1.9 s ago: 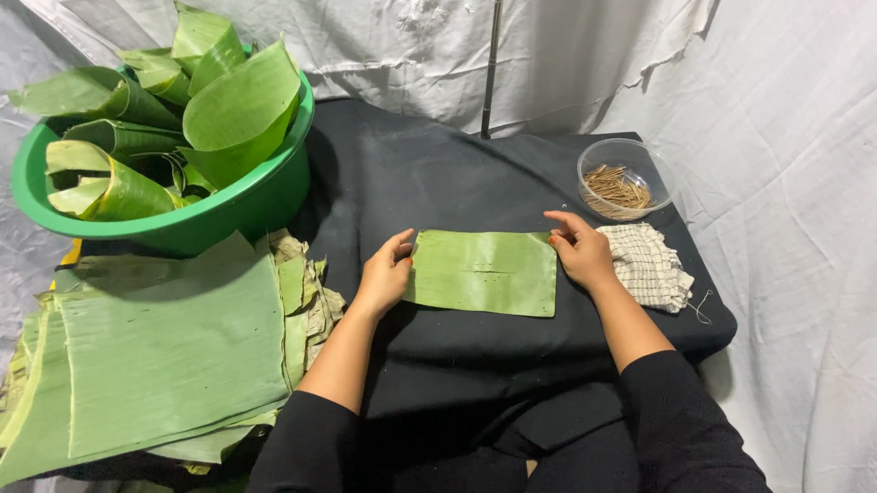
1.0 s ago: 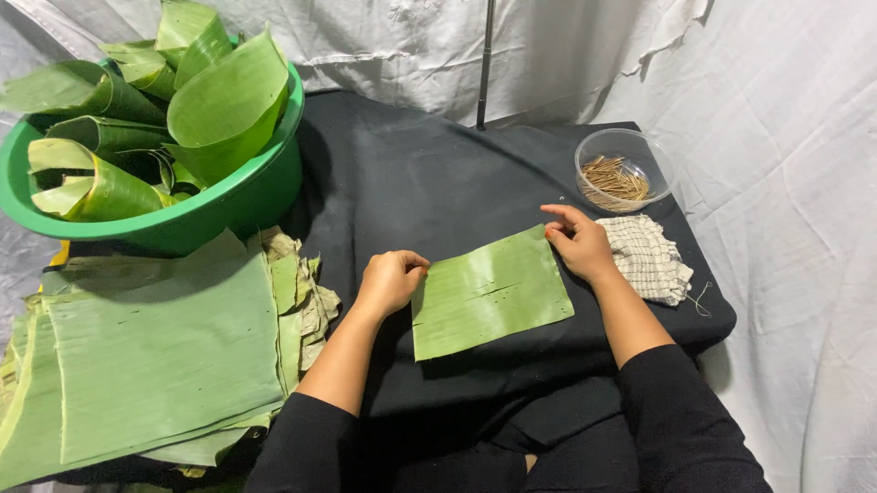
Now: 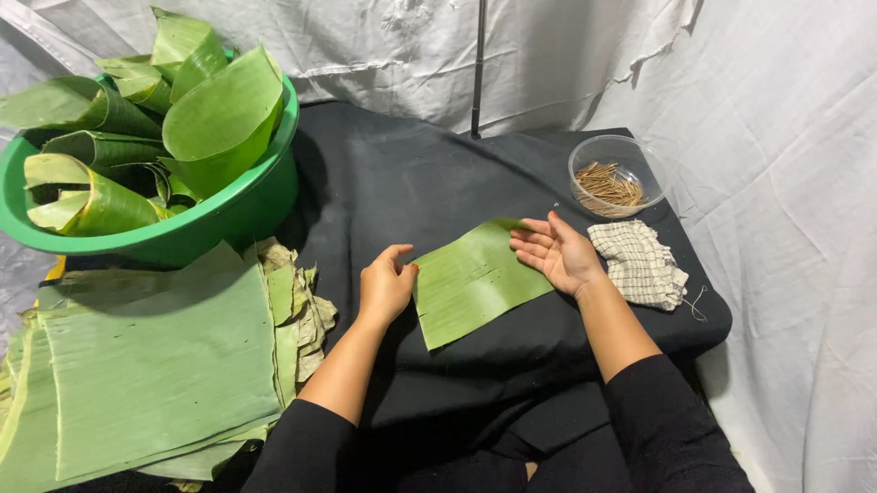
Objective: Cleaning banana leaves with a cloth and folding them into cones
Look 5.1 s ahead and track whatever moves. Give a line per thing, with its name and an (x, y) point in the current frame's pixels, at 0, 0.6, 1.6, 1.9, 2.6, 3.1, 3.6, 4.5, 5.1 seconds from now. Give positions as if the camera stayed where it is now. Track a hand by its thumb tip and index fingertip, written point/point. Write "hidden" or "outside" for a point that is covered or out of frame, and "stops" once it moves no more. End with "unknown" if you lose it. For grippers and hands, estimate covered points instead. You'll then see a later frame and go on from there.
glossy green banana leaf piece: (480, 278) (478, 268) (495, 261) (482, 254) (502, 257) (503, 259) (504, 255) (506, 246) (502, 254)
left hand: (411, 270)/(412, 251) (429, 279)/(428, 258) (452, 262)/(455, 259) (450, 239)/(450, 240) (472, 258)/(464, 267) (471, 255)/(472, 261) (475, 258)/(463, 247) (515, 296)/(499, 268) (502, 262)/(503, 272)
right hand: (554, 211)/(525, 221) (511, 246)/(522, 220) (507, 280)/(512, 272) (498, 284)/(505, 268) (531, 257)/(546, 197) (533, 263)/(544, 197) (523, 259)/(541, 199) (518, 256)/(540, 199) (513, 249)/(526, 199)

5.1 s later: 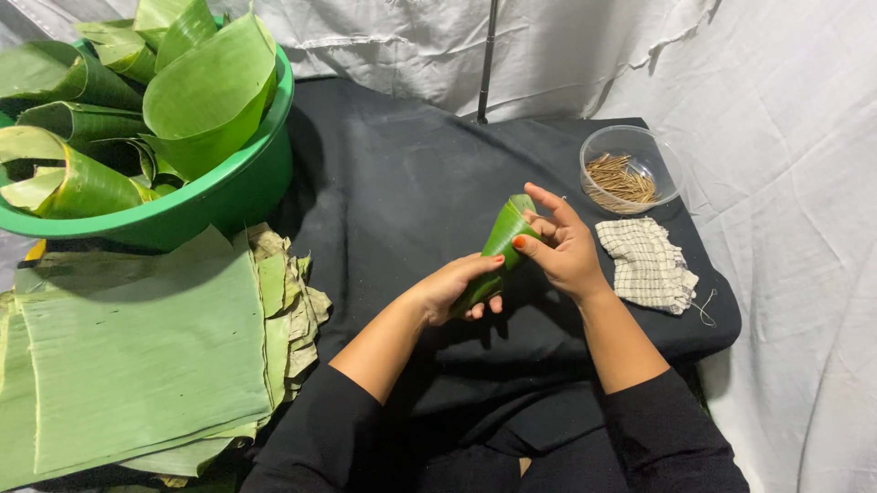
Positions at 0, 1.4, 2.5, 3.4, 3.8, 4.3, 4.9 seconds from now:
glossy green banana leaf piece: (500, 246) (501, 248) (487, 224) (476, 249) (485, 236) (536, 174) (547, 180)
left hand: (500, 255)/(501, 265) (512, 292)/(510, 250) (488, 239)/(467, 206) (500, 257)/(490, 254) (498, 244)/(487, 241) (550, 177)/(538, 182) (560, 182)/(546, 187)
right hand: (512, 242)/(529, 190) (518, 223)/(514, 187) (516, 256)/(521, 232) (509, 265)/(506, 247) (577, 239)/(580, 212) (636, 179)/(633, 166) (608, 185)/(608, 189)

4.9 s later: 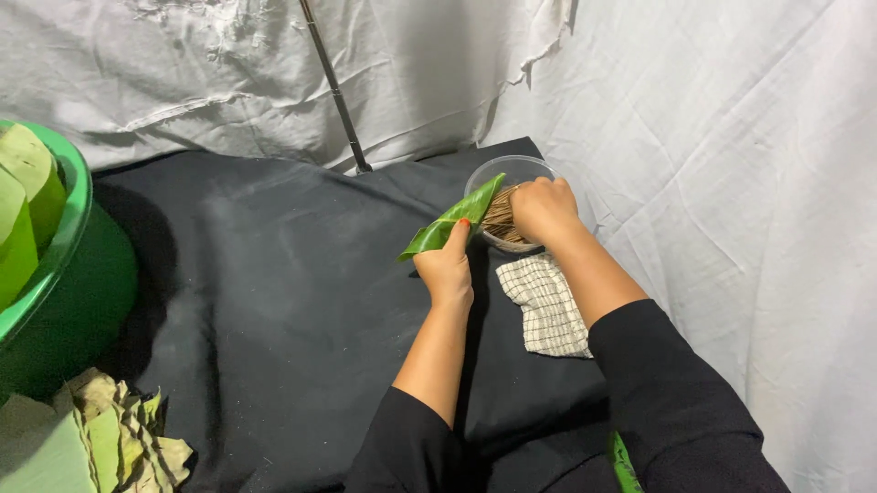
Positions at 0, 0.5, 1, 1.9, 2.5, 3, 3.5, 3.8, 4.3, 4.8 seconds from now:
glossy green banana leaf piece: (454, 220) (453, 220) (452, 219) (459, 215) (462, 216) (477, 217) (490, 216) (477, 166) (453, 171) (543, 190)
wooden toothpick: hidden hidden (500, 198) (486, 213) (479, 219) (478, 220) (496, 213) (496, 174) (506, 205) (518, 240)
left hand: (467, 222)/(455, 228) (468, 223)/(452, 229) (469, 223)/(454, 229) (463, 218)/(453, 222) (467, 218)/(456, 221) (493, 227)/(476, 221) (462, 216)/(462, 210) (456, 217)/(430, 202) (483, 226)/(453, 195) (527, 255)/(506, 187)
right hand: (526, 207)/(527, 210) (505, 202)/(498, 199) (490, 214)/(484, 215) (490, 212)/(482, 215) (490, 215)/(482, 215) (528, 194)/(542, 165) (547, 185)/(546, 182) (544, 190)/(548, 189) (490, 239)/(502, 227) (607, 180)/(597, 142)

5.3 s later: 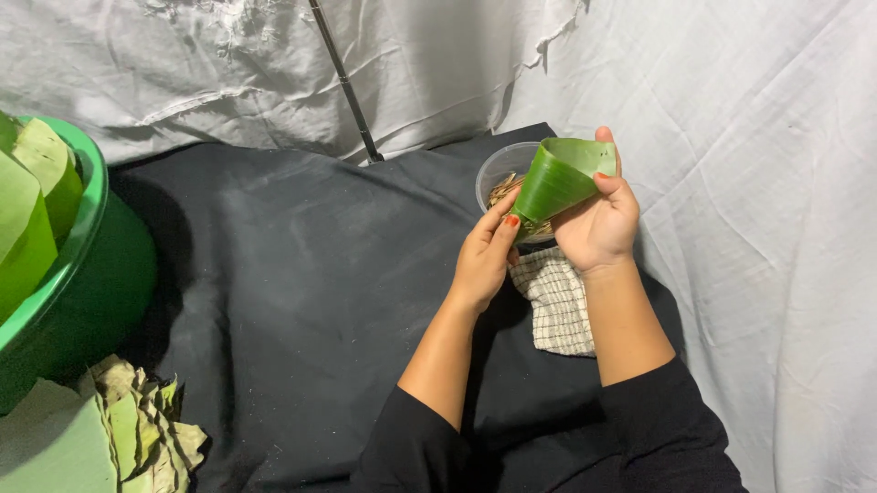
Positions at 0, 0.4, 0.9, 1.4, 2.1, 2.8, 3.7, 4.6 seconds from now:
glossy green banana leaf piece: (556, 182) (555, 191) (444, 213) outside (59, 302) outside stops
pale green banana leaf sheet: (52, 446) (52, 446) (52, 446) (52, 446) (52, 446) (52, 446) (188, 374) (161, 388)
left hand: (514, 219)/(517, 188) (510, 221)/(517, 201) (391, 255)/(404, 235) outside (23, 325)/(36, 279) outside outside outside
right hand: (595, 178)/(606, 129) (603, 179)/(599, 130) (492, 211)/(481, 146) (54, 250)/(21, 210) (74, 288)/(60, 251) (85, 309)/(73, 277) (189, 460)/(159, 426) (209, 431)/(195, 389)

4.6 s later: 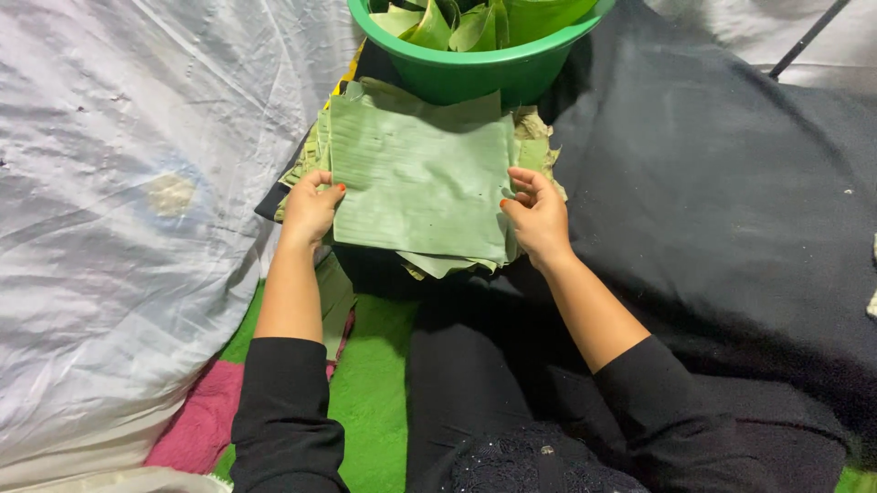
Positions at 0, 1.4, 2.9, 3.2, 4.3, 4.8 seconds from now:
pale green banana leaf sheet: (419, 178) (598, 173) (790, 218) (784, 228) stops
white checked cloth: (873, 281) (873, 281) outside outside (777, 237) (824, 241)
left hand: (339, 186)/(339, 179) (463, 174)/(460, 163) (641, 218)/(640, 180) (639, 224)/(646, 195) (648, 240)/(649, 214) (660, 250)/(651, 191)
right hand: (504, 206)/(511, 171) (655, 209)/(673, 173) (875, 279)/outside outside (737, 248)/(745, 225) (793, 251)/(801, 226)

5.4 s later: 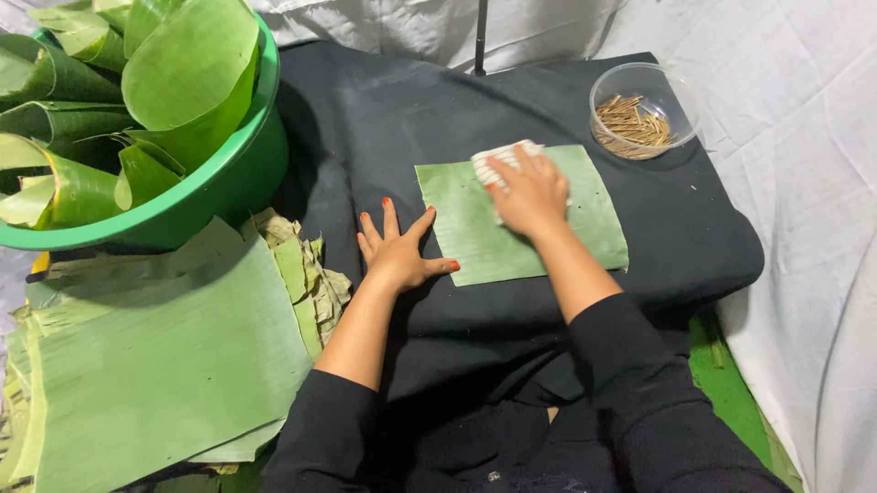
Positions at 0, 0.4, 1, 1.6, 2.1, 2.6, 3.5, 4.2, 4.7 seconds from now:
white checked cloth: (508, 166) (549, 160) (552, 170) (502, 206) (553, 210) (543, 219) (555, 197) (507, 162) (504, 186)
right hand: (493, 185)/(488, 163) (527, 174)/(528, 152) (532, 187)/(532, 165) (487, 230)/(480, 204) (532, 231)/(531, 207) (530, 242)/(522, 214) (542, 217)/(536, 191) (495, 183)/(488, 161) (485, 209)/(485, 182)

